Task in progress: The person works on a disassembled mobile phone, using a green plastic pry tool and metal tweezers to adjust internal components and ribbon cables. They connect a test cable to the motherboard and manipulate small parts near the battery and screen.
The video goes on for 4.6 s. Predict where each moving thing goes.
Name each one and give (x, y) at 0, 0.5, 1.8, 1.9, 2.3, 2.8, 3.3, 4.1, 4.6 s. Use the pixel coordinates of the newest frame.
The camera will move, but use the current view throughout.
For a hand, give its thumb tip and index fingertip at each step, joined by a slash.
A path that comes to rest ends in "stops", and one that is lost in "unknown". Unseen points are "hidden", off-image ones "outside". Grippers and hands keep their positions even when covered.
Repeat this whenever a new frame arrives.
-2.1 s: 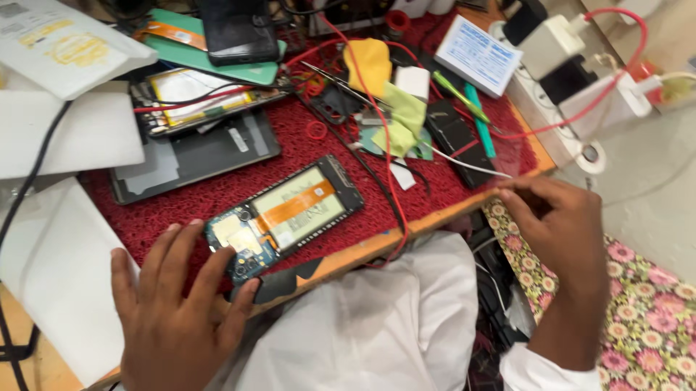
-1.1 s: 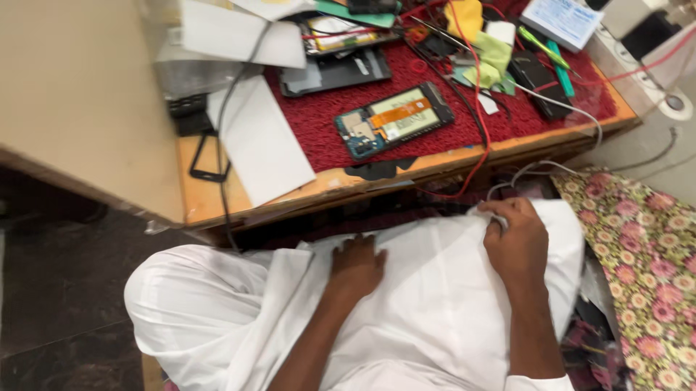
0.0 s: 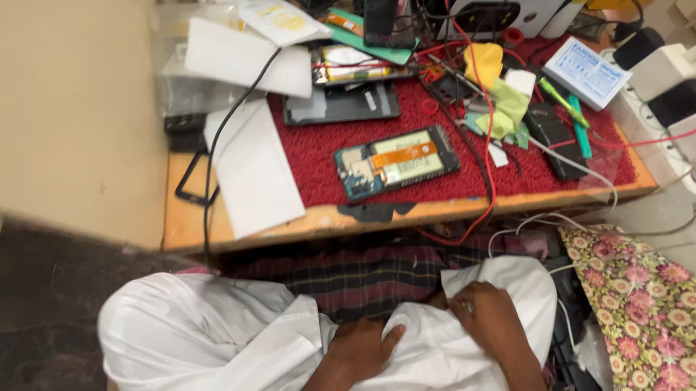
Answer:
thin blue antenna cable: hidden hidden hidden hidden hidden hidden hidden (372, 29) (404, 155)
white packet with yellow print: (283, 22) (283, 22) (283, 22) (283, 22) (283, 22) (283, 22) outside outside hidden
left hand: (401, 331)/(377, 338) (393, 315)/(405, 301) (312, 160)/(303, 143) (312, 160)/(303, 143) (348, 110)/(345, 69) (335, 97)/(323, 49) (331, 53)/(321, 26) (305, 10)/outside (364, 187)/(341, 118)
right hand: (448, 302)/(453, 299) (438, 301)/(446, 293) (465, 292)/(470, 285) (474, 292)/(478, 284) (495, 141)/(495, 119) (442, 88)/(428, 34) (410, 51)/(410, 29) (388, 38)/(398, 39) (438, 164)/(442, 151)

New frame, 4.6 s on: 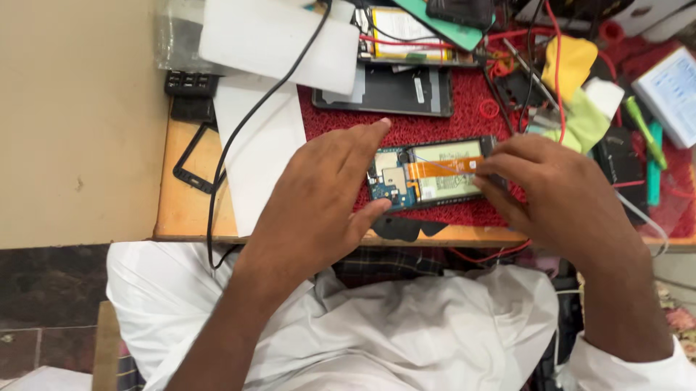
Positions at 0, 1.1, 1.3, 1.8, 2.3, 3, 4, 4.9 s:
green screwdriver: (646, 133) (646, 133) (646, 133) (646, 133) (646, 133) (646, 133) outside (561, 109)
thin blue antenna cable: (440, 165) (415, 145) (417, 147) (436, 140) (447, 136) (423, 131) (413, 127) (413, 127)
opened phone with orange ribbon cable: (433, 174) (430, 171) (428, 169) (438, 171) (438, 177) (432, 179) (422, 182) (422, 188)
left hand: (388, 203)/(377, 119) (407, 227)/(369, 146) (397, 204)/(368, 144) (402, 156)/(401, 142) (398, 147)/(397, 139) (380, 142)/(379, 132) (481, 233)/(494, 199) (485, 237)/(496, 196)
right hand: (478, 185)/(486, 170) (460, 143)/(460, 135) (460, 142)/(460, 132) (462, 140)/(460, 135) (509, 148)/(508, 132) (628, 179)/(631, 170) (680, 124)/(670, 123) (536, 128)/(586, 88)

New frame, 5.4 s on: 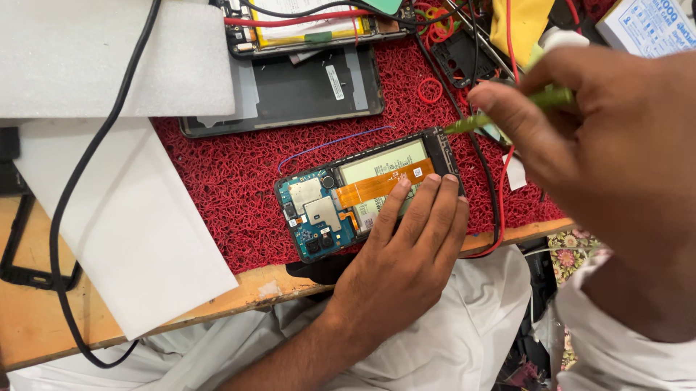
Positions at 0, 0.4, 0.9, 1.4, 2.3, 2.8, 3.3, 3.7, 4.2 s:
green screwdriver: (511, 111) (498, 107) (496, 112) (501, 107) (550, 105) (518, 96) (505, 94) (493, 97) (492, 99)
left hand: (446, 248)/(453, 196) (445, 246)/(454, 194) (446, 246)/(455, 193) (445, 247)/(454, 195) (411, 145)/(416, 139) (300, 107)/(304, 105) (454, 205)/(427, 146) stops
right hand: (484, 114)/(513, 113) (467, 135)/(489, 95) (484, 119)/(479, 92) (490, 113)/(492, 81) (548, 108)/(563, 75) (520, 99)/(531, 66) (491, 96)/(509, 70) (477, 121)/(502, 83) (490, 108)/(490, 71)

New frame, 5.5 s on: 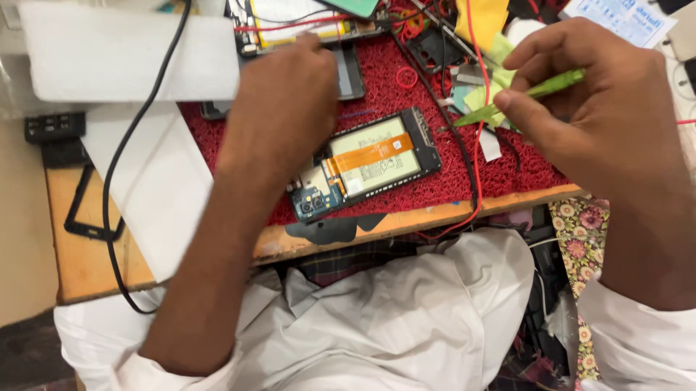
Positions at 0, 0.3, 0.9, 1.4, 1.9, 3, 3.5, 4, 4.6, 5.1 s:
green screwdriver: (520, 98) (482, 116) (476, 118) (447, 137) (449, 139) (461, 122) (563, 100) (505, 104) (486, 100) (483, 98)
left hand: (316, 90)/(317, 86) (364, 120)/(345, 118) (424, 208)/(417, 158) (424, 208)/(418, 156) (421, 205)/(418, 155) (418, 152)/(419, 139) (409, 149)/(414, 143) (323, 78)/(313, 79) (439, 163)/(425, 122) (436, 166)/(423, 121)
right hand: (505, 94)/(518, 64) (466, 116)/(476, 82) (458, 118)/(469, 85) (432, 133)/(434, 113) (454, 142)/(481, 132) (479, 123)/(466, 110) (556, 91)/(560, 73) (495, 97)/(501, 82) (479, 91)/(487, 80) (475, 89)/(483, 78)

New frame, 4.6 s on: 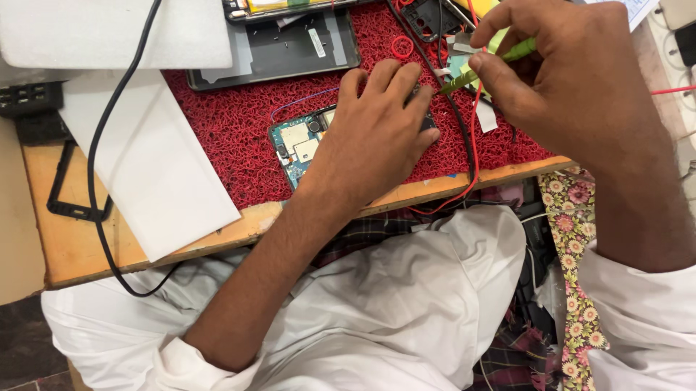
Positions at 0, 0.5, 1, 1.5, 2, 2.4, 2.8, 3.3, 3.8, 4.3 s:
green screwdriver: (486, 66) (483, 64) (467, 71) (470, 72) (478, 61) (541, 43) (552, 72) (538, 76) (511, 73) (491, 77)
left hand: (436, 136)/(422, 94) (434, 139)/(419, 93) (434, 138)/(415, 92) (435, 138)/(419, 91) (412, 97)/(422, 94) (407, 94)/(418, 87) (429, 89)/(416, 76) (299, 43)/(303, 33) (416, 142)/(411, 110) (429, 155)/(425, 104)
right hand: (479, 58)/(487, 45) (475, 56)/(483, 43) (456, 90)/(480, 70) (471, 61)/(463, 37) (471, 63)/(468, 46) (537, 49)/(544, 32) (544, 68)/(558, 53) (530, 70)/(546, 52) (504, 59)/(514, 43) (487, 62)/(493, 47)

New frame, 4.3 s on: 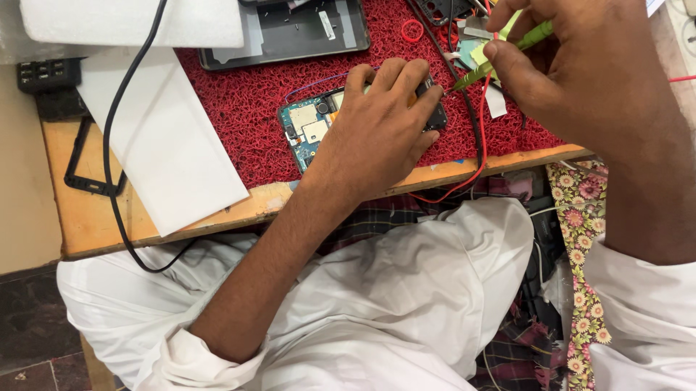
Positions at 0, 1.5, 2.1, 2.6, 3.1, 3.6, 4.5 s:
green screwdriver: (500, 60) (489, 71) (492, 69) (539, 47) (569, 70) (510, 84) (467, 111)
left hand: (436, 142)/(434, 90) (441, 139)/(434, 92) (422, 93)/(438, 88) (428, 92)/(438, 87) (315, 25)/(316, 27) (428, 140)/(435, 118) (424, 142)/(435, 115)
right hand: (496, 44)/(503, 29) (485, 67)/(481, 41) (504, 80)/(494, 51) (535, 50)/(543, 29) (563, 69)/(577, 43) (505, 74)/(513, 55) (474, 103)/(507, 99)

